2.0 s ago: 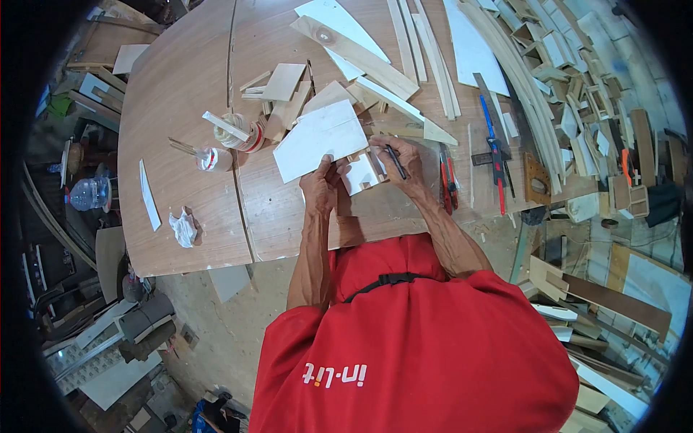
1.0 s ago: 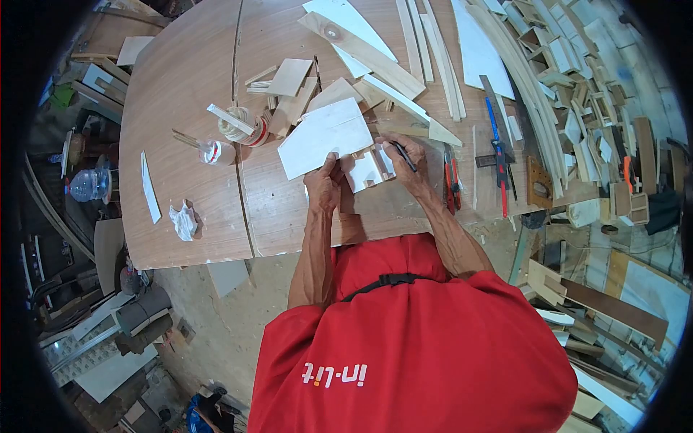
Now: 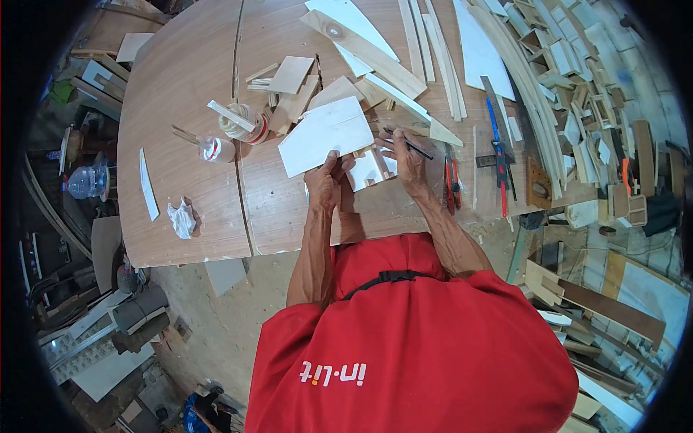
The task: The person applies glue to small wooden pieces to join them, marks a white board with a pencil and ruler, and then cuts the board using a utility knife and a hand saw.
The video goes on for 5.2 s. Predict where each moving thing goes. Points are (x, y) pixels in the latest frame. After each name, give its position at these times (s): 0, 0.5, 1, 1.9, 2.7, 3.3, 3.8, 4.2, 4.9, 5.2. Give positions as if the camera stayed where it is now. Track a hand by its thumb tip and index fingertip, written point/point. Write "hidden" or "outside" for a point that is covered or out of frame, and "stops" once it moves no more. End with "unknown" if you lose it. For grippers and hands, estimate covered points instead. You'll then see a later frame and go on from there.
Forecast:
white angled board: (326, 136) (324, 136) (323, 136) (324, 137) (326, 138) (240, 161) (213, 170) (199, 195) (239, 161) (265, 157)
black pen: (408, 144) (393, 141) (383, 139) (380, 141) (422, 162) (415, 160) (333, 178) (295, 181) (332, 154) (339, 162)
small white glued wooden assembly: (370, 167) (366, 171) (366, 171) (366, 171) (380, 164) (377, 164) (298, 184) (271, 201) (286, 195) (286, 195)
left hand: (334, 153)/(334, 149) (335, 153)/(334, 149) (334, 153)/(336, 151) (333, 153)/(336, 151) (329, 163)/(330, 157) (246, 195)/(254, 190) (220, 206)/(225, 199) (208, 227)/(213, 219) (244, 195)/(249, 190) (268, 185)/(274, 180)
right hand: (400, 129)/(387, 126) (371, 143)/(369, 142) (363, 147)/(363, 146) (362, 148)/(361, 146) (408, 161)/(412, 144) (410, 180)/(408, 157) (326, 194)/(324, 169) (301, 195)/(287, 179) (332, 162)/(328, 149) (349, 165)/(347, 151)

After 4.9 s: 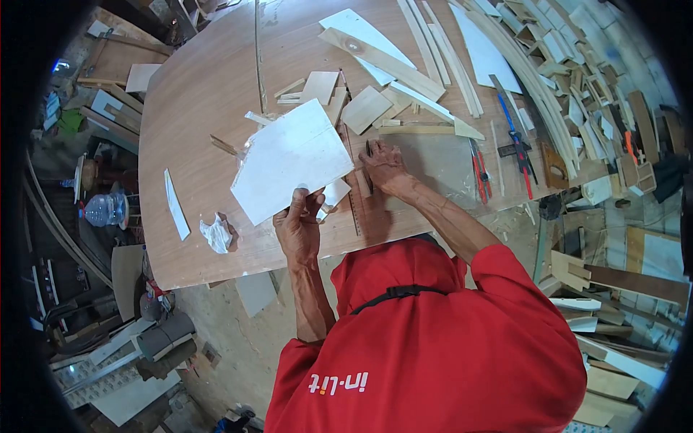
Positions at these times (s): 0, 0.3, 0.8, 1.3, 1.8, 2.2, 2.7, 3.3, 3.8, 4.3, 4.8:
white angled board: (291, 160) (313, 159) (383, 151) (429, 158) (431, 157) (433, 158) (436, 157) (437, 158) (444, 160) stops
blue-bladed saw with red handle: (519, 145) (519, 145) (519, 145) (519, 145) (513, 138) (489, 138) (489, 149) stops
metal try square: (516, 123) (516, 123) (516, 123) (516, 123) (516, 123) (516, 123) (515, 117) (525, 112) (462, 176) (444, 182) (446, 182)
left hand: (298, 193)/(302, 189) (318, 185)/(322, 180) (385, 169)/(383, 162) (435, 175)/(435, 177) (438, 176)/(436, 191) (438, 179)/(439, 190) (438, 175)/(428, 179) (427, 186)/(414, 150) (426, 181)/(418, 146) (442, 184)/(439, 155) (444, 180)/(436, 146)
right hand: (370, 166)/(364, 154) (387, 165)/(383, 153) (434, 173)/(432, 176) (520, 168)/(523, 175) (511, 154)/(524, 153) (487, 153)/(496, 154) (524, 139)/(533, 145) (538, 132)/(533, 139) (483, 201)/(477, 210) (461, 210)/(456, 220) (462, 214)/(455, 221)

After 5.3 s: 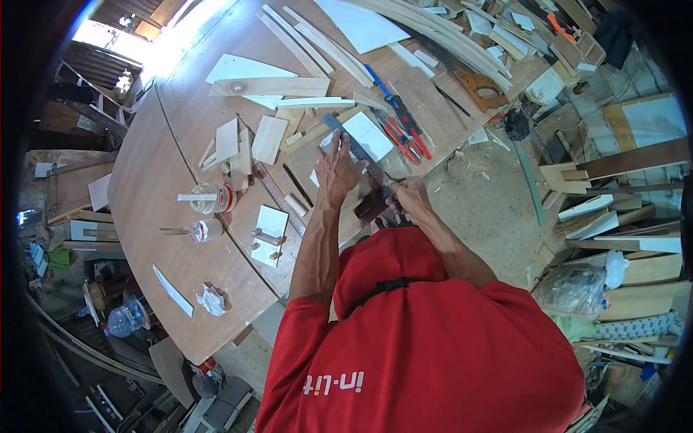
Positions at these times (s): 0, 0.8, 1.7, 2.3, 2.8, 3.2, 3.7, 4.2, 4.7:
metal try square: (364, 159) (363, 154) (359, 149) (355, 146) stops
left hand: (363, 165)/(343, 136) (367, 162)/(341, 132) (364, 159)/(338, 129) (361, 158)/(336, 129) (365, 158)/(337, 128) (362, 159)/(336, 129) (362, 160)/(336, 127) (357, 161)/(333, 117) (355, 164)/(336, 116)
right hand: (389, 181)/(389, 194) (380, 179)/(381, 195) (378, 177)/(377, 197) (376, 173)/(378, 193) (376, 173)/(375, 190) (373, 174)/(373, 191) (371, 175)/(375, 192) stops

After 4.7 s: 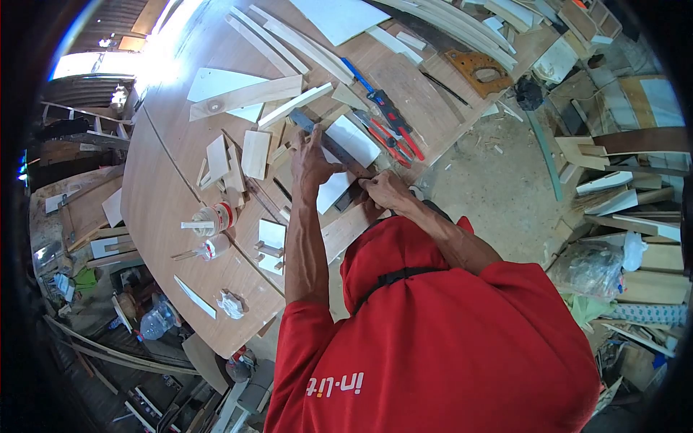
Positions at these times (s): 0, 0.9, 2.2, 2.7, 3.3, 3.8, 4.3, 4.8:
thin dark pencil: (444, 88) (444, 88) (444, 88) (444, 88) (444, 88) (444, 88) (440, 81) (387, 108)
right hand: (360, 179)/(371, 200) (368, 184)/(376, 174) (366, 185)/(377, 174) (369, 185)/(377, 175) (368, 185)/(378, 173) (416, 131)/(421, 130) (451, 90)/(452, 81) (375, 114)/(378, 115)

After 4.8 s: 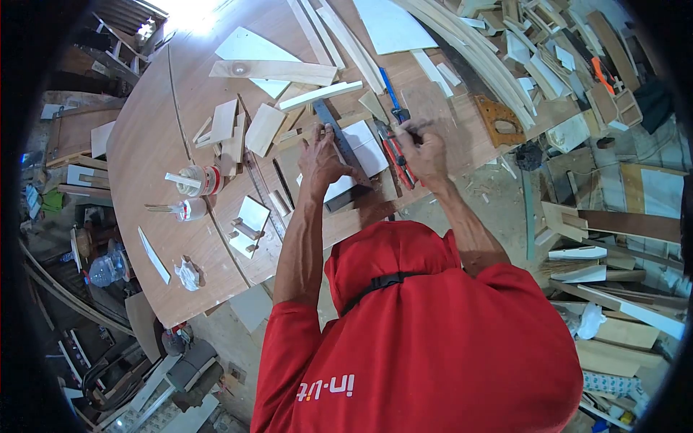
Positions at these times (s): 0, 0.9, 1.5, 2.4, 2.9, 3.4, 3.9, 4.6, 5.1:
metal try square: (345, 149) (346, 149) (348, 150) (346, 149) (346, 151) (353, 147) (451, 95) (469, 83) (470, 85)
thin dark pencil: (413, 128) (363, 144) (378, 171) (468, 119) hidden hidden hidden hidden hidden
left hand: (356, 177)/(326, 126) (354, 174)/(326, 126) (352, 174)/(328, 125) (349, 174)/(341, 161) (362, 199)/(354, 178) (365, 198)/(363, 177) (356, 192)/(333, 156) (351, 190)/(332, 158) (350, 188)/(333, 157)
right hand: (400, 129)/(402, 131) (355, 142)/(352, 135) (371, 168)/(368, 164) (465, 119)/(469, 126) (453, 126)/(462, 120) (371, 181)/(376, 186) (465, 125)/(461, 125) (487, 108)/(488, 104) (400, 168)/(409, 150)

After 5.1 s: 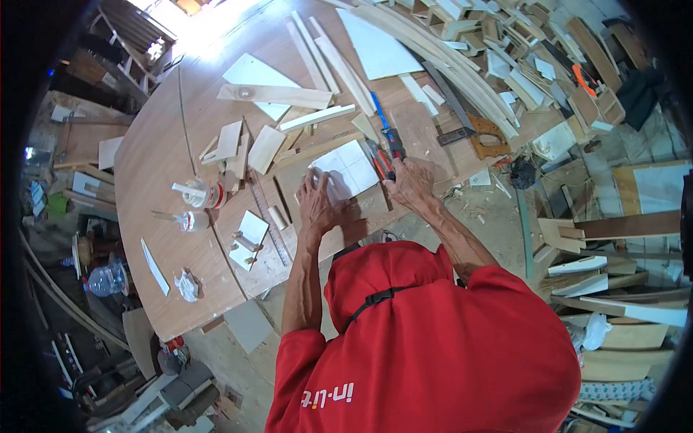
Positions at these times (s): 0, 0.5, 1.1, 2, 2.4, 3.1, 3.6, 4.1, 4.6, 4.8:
blue-bladed saw with red handle: (393, 141) (393, 141) (393, 141) (393, 141) (394, 144) (394, 147) (407, 137) (433, 100) stops
red utility knives: (382, 162) (385, 167) (324, 209) (262, 219) (274, 231) stops
small triangular wood offcut: (365, 126) (365, 126) (365, 126) (365, 126) (365, 126) (362, 123) (274, 137) stops
left hand: (344, 203)/(328, 174) (346, 204)/(326, 174) (266, 234)/(243, 213) (258, 221)/(244, 206) (327, 184)/(319, 164) (353, 116)/(336, 110) (264, 141)/(247, 136) (354, 167)/(348, 153) (386, 183)/(386, 163) (362, 185)/(357, 167)
right hand: (390, 183)/(398, 166) (385, 181)/(402, 175) (328, 229)/(342, 223) (272, 237)/(282, 231) (399, 179)/(408, 174) (403, 181)/(412, 182) (415, 176)/(418, 176) (449, 125)/(452, 129) (487, 136)/(491, 128) (489, 150)/(493, 139)

